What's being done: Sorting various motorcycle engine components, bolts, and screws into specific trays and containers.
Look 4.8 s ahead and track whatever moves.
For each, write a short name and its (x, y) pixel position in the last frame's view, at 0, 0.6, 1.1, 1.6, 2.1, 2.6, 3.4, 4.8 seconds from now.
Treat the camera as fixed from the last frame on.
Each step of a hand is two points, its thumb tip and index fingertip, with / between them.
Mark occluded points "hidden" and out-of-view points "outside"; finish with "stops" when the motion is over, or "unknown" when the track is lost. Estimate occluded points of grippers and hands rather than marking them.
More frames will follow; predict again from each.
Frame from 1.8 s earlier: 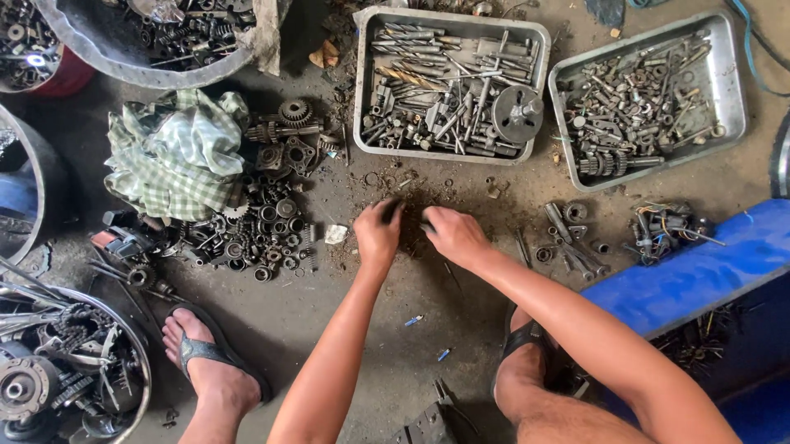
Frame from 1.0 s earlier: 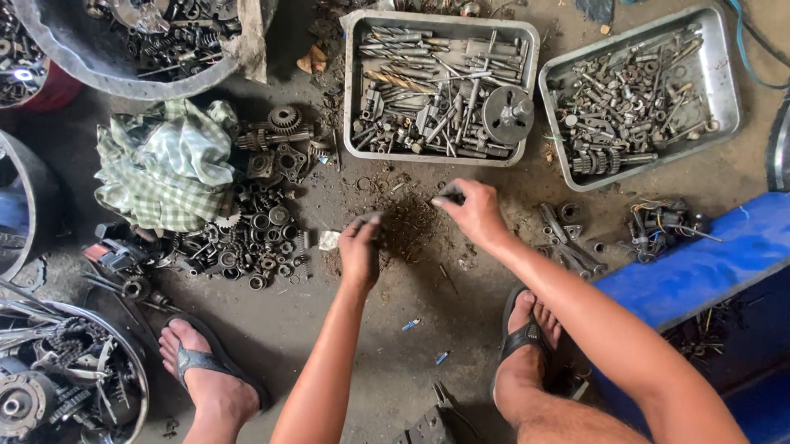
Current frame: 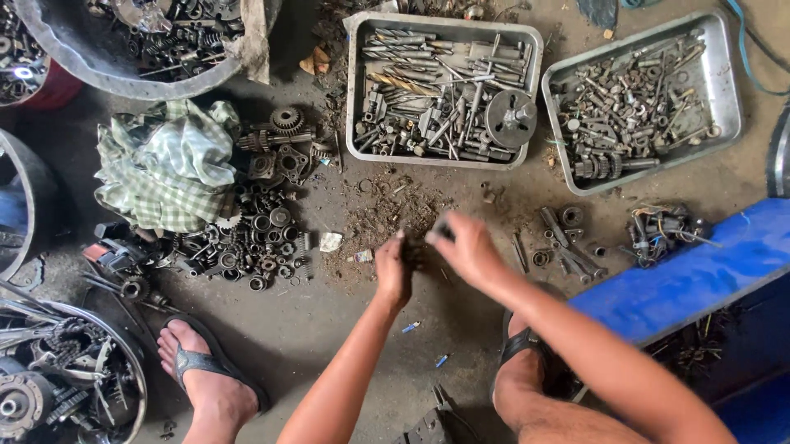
left hand: (403, 232)/(412, 244) (386, 196)/(378, 191) (392, 251)/(393, 260) (352, 193)/(348, 191) (360, 199)/(353, 191) (398, 241)/(397, 230) (392, 184)/(389, 187) (402, 225)/(431, 238)
right hand: (430, 234)/(436, 228) (471, 213)/(476, 206) (436, 229)/(434, 210) (451, 234)/(455, 226) (454, 235)/(457, 222) (457, 235)/(457, 224) (467, 233)/(468, 230) (439, 257)/(434, 241)

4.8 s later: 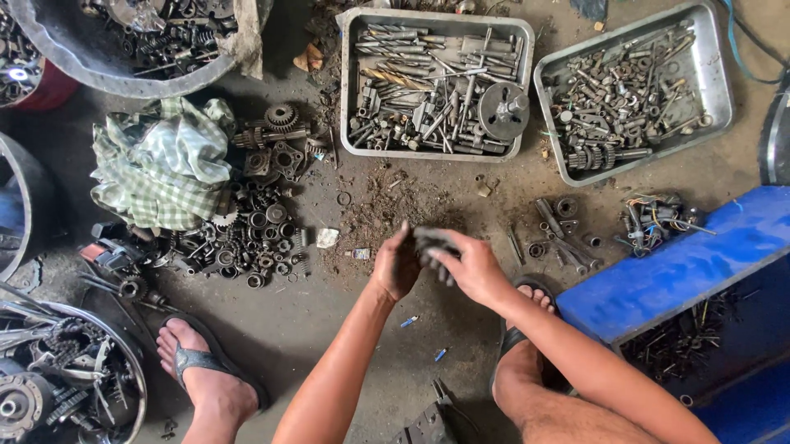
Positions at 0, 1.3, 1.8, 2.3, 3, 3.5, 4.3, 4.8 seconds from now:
handful of small washers and nuts: hidden hidden hidden hidden (366, 235) (366, 225) (405, 247) hidden
left hand: (397, 217)/(426, 230) (394, 266)/(388, 257) (435, 287)/(433, 276) (363, 242)/(355, 229) (338, 215)/(361, 200) (327, 206)/(365, 183) (366, 213)/(426, 216) (370, 208)/(364, 202)
right hand: (434, 249)/(429, 233) (439, 291)/(441, 278) (475, 105)/(485, 101) (467, 219)/(476, 214) (459, 269)/(462, 263) (460, 269)/(462, 261) (414, 246)/(411, 232) (438, 221)/(440, 221)

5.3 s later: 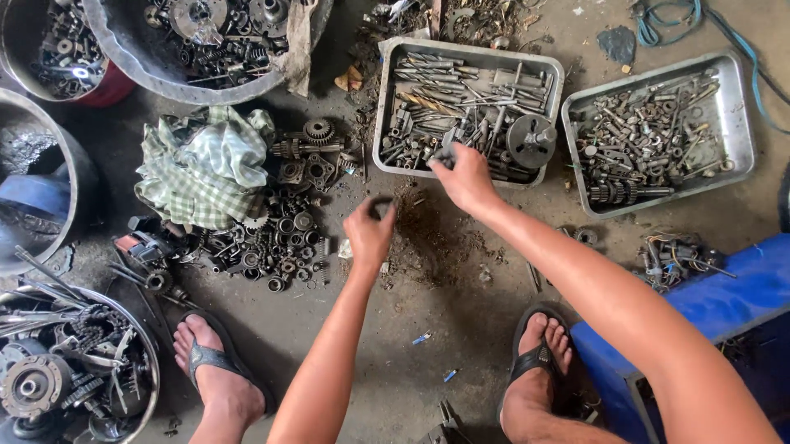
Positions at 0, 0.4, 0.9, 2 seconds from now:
left hand: (397, 205)/(392, 199) (423, 174)/(419, 161) (455, 193)/(467, 200) (514, 281)/(524, 274)
right hand: (432, 168)/(435, 165) (491, 173)/(490, 166) (543, 260)/(546, 260) (680, 250)/(623, 248)

